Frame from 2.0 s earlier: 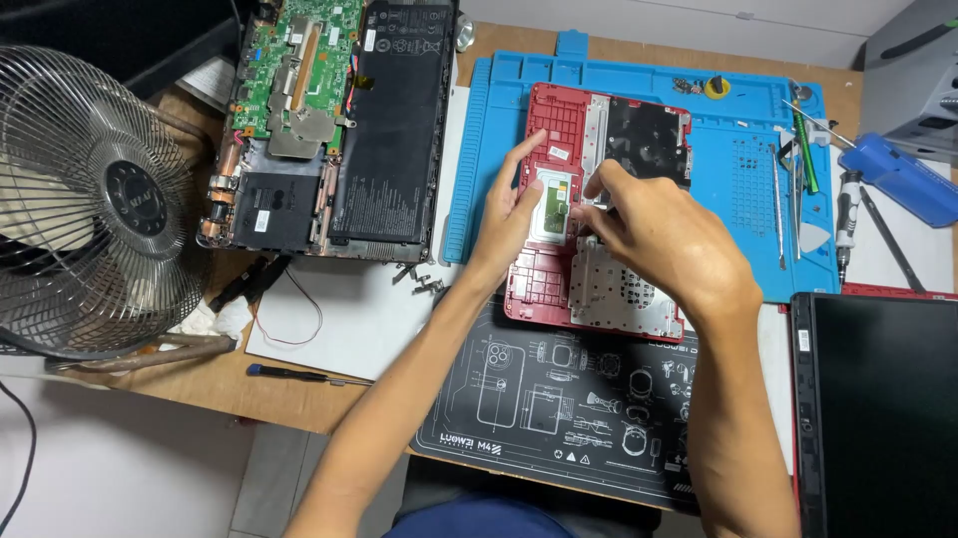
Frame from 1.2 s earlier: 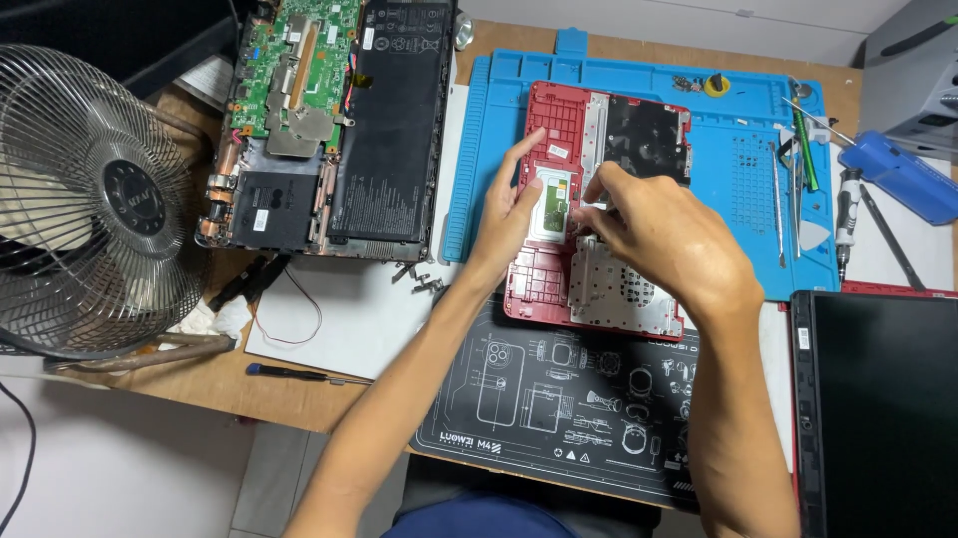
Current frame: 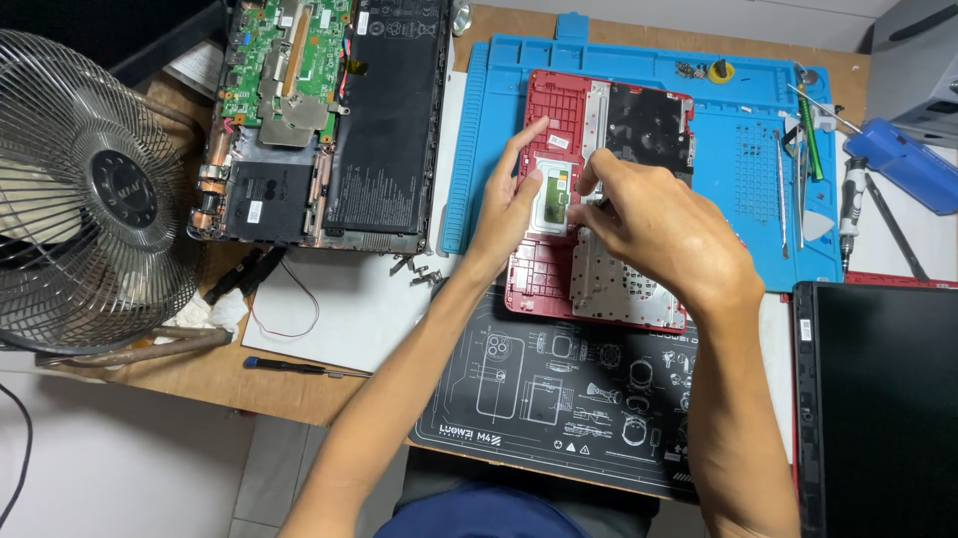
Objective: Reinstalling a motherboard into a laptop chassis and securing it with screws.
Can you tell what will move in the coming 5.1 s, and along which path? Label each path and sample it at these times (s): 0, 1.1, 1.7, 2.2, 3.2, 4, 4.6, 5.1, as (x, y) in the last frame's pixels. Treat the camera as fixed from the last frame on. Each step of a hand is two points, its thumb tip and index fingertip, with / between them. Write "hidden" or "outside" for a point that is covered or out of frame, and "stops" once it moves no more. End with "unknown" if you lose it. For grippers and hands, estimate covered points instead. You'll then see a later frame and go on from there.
black precision screwdriver with silver cap: (600, 199) (602, 198) (601, 194) (590, 211) (599, 210) (623, 187) (645, 162) (643, 157)
left hand: (538, 173)/(546, 117) (538, 172)/(544, 116) (538, 172)/(546, 117) (538, 171)/(545, 117) (538, 171)/(546, 115) (548, 167)/(556, 127) (580, 195)/(578, 180) (578, 189)/(578, 185)
right hand: (590, 221)/(586, 201) (593, 217)/(596, 204) (589, 202)/(594, 203) (585, 231)/(574, 212) (582, 225)/(588, 204) (592, 202)/(607, 187) (620, 143)/(640, 168) (613, 143)/(634, 165)

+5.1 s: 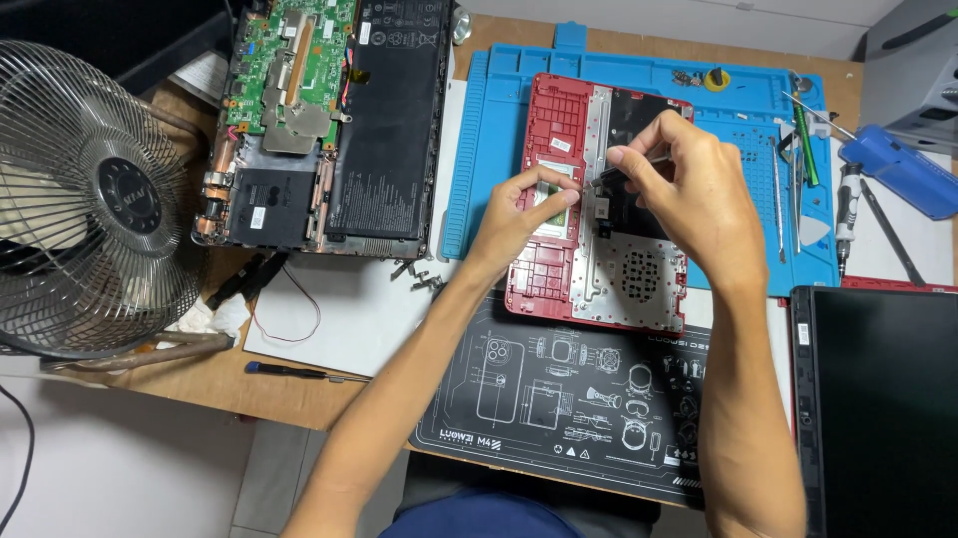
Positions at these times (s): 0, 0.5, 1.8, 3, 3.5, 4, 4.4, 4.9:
black precision screwdriver with silver cap: (641, 164) (641, 166) (627, 192) (605, 210) (603, 211) (604, 210) (604, 215) (602, 221)
left hand: (577, 195)/(577, 191) (570, 187)/(569, 193) (558, 186)/(541, 149) (556, 188)/(542, 152) (558, 188)/(544, 151) (545, 191)/(532, 157) stops
right hand: (611, 151)/(632, 172) (610, 156)/(627, 172) (616, 208)/(671, 180) (593, 223)/(630, 195) (587, 223)/(624, 191) (594, 225)/(629, 189) (585, 228)/(630, 197) (585, 231)/(621, 204)

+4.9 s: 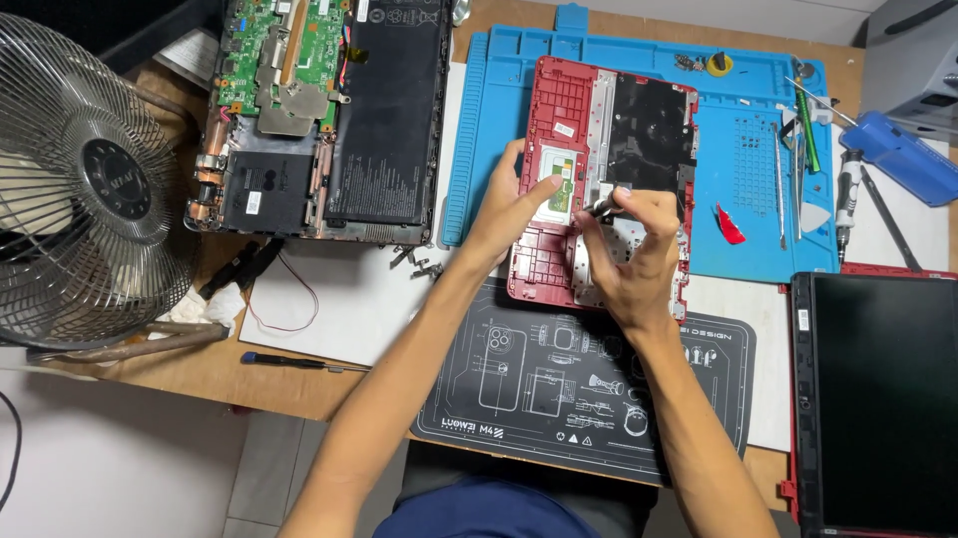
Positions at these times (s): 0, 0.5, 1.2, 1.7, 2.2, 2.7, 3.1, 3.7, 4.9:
left hand: (548, 175)/(534, 139) (546, 176)/(532, 140) (546, 177)/(533, 141) (546, 176)/(532, 141) (549, 173)/(535, 137) (546, 173)/(533, 140) (544, 172)/(533, 140) (546, 173)/(534, 143) (559, 188)/(553, 145)
right hand: (588, 216)/(627, 189) (589, 214)/(632, 183) (591, 212)/(636, 174) (589, 214)/(637, 181) (595, 211)/(636, 174) (590, 211)/(632, 171) (583, 214)/(628, 173) (586, 213)/(635, 173) (610, 220)/(602, 194)

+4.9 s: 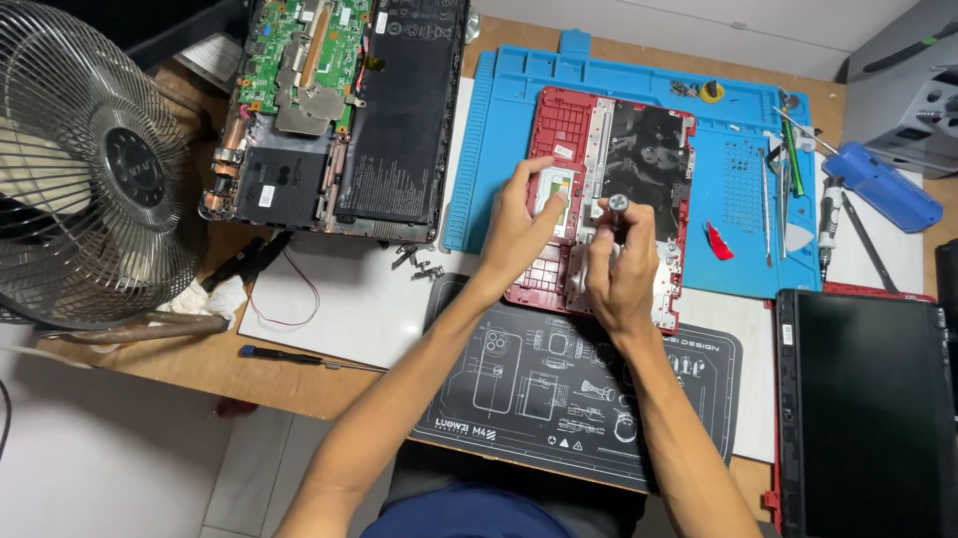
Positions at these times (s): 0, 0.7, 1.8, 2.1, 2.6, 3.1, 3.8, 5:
black precision screwdriver with silver cap: (612, 214) (451, 149) (358, 55) (401, 62) (445, 45) (488, 68) (643, 164) (725, 218)
green laptop motherboard: (304, 54) (304, 54) (304, 40) (296, 36) outside outside (119, 51) (604, 117)
metal heatsink with copper heat pipe: (308, 72) (308, 72) (321, 48) (354, 45) (384, 19) (421, 27) (591, 86) (712, 124)
left hand: (562, 198)/(556, 158) (406, 253)/(431, 238) (267, 118)/(273, 74) (276, 111)/(295, 78) (235, 29)/(248, 9) (228, 23)/outside (44, 110)/(57, 101) (575, 164)/(546, 69)
right hand: (609, 230)/(602, 205) (442, 152)/(410, 132) (335, 118)/(366, 82) (359, 113)/(390, 81) (389, 82)/(415, 53) (425, 99)/(451, 66) (576, 182)/(605, 142) (657, 197)/(712, 178)

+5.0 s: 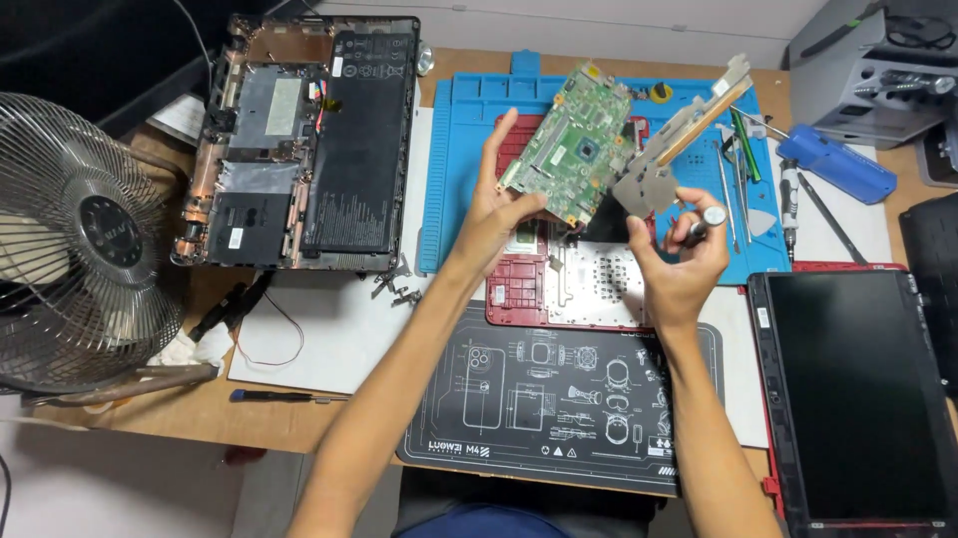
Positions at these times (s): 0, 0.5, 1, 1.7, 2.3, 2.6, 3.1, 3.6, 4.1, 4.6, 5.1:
black precision screwdriver with silver cap: (699, 230) (645, 281) (634, 273) (715, 269) (724, 249) (729, 246) (721, 245) (726, 252) (726, 247) (697, 253) (658, 260)
green laptop motherboard: (573, 145) (571, 133) (581, 147) (591, 168) (579, 172) (561, 172) (552, 163) (555, 153) (539, 167) (528, 181) (541, 191)
metal heatsink with copper heat pipe: (677, 142) (612, 186) (606, 183) (595, 232) (598, 239) (634, 199) (614, 240) (696, 174) (644, 199) (594, 170) (556, 184)
left hand: (549, 194)/(511, 109) (565, 229)/(576, 215) (570, 236)/(578, 244) (551, 241)/(546, 256) (543, 212)/(501, 249) (538, 201)/(558, 226) (550, 206)/(560, 187) (533, 214)/(509, 170) (549, 219)/(486, 171) (539, 208)/(477, 172) (532, 200)/(484, 169)
right hand: (632, 216)/(683, 193) (590, 262)/(628, 236) (575, 259)/(615, 232) (715, 227)/(704, 194) (673, 221)/(684, 222) (687, 222)/(698, 217) (681, 224)/(677, 218) (722, 212)/(707, 209) (699, 217)/(693, 218) (637, 228)/(637, 221) (598, 245)/(603, 238)

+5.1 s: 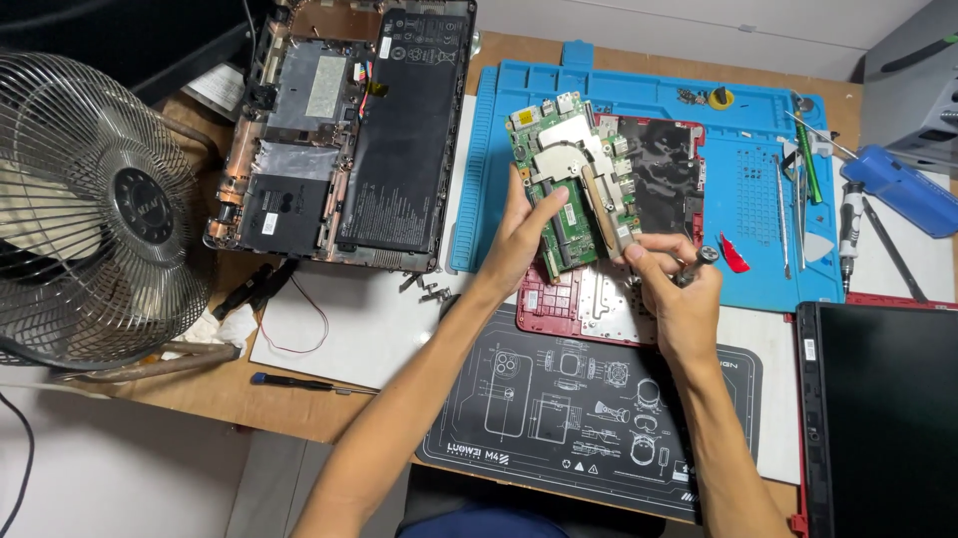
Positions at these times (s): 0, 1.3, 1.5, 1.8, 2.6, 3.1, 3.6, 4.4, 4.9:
black precision screwdriver with silver cap: (693, 267) (606, 311) (611, 306) (616, 305) (619, 316) (615, 322) (622, 318) (612, 323) (623, 320)
green laptop motherboard: (573, 185) (564, 205) (567, 205) (565, 204) (567, 206) stops
metal heatsink with copper heat pipe: (590, 179) (573, 209) stops
left hand: (565, 196)/(513, 157) (551, 179)/(538, 140) (552, 182)/(544, 146) (554, 180)/(549, 145) (557, 182)/(567, 182) (563, 190)/(565, 181) (566, 192)/(564, 182) (567, 186)/(570, 180) (561, 180)/(570, 181)
right hand: (630, 248)/(635, 239) (570, 296)/(583, 262) (577, 292)/(586, 259) (582, 291)/(589, 256) (584, 288)/(591, 254) (575, 295)/(585, 258) (584, 297)/(598, 260) (573, 297)/(584, 256) (581, 301)/(590, 262)

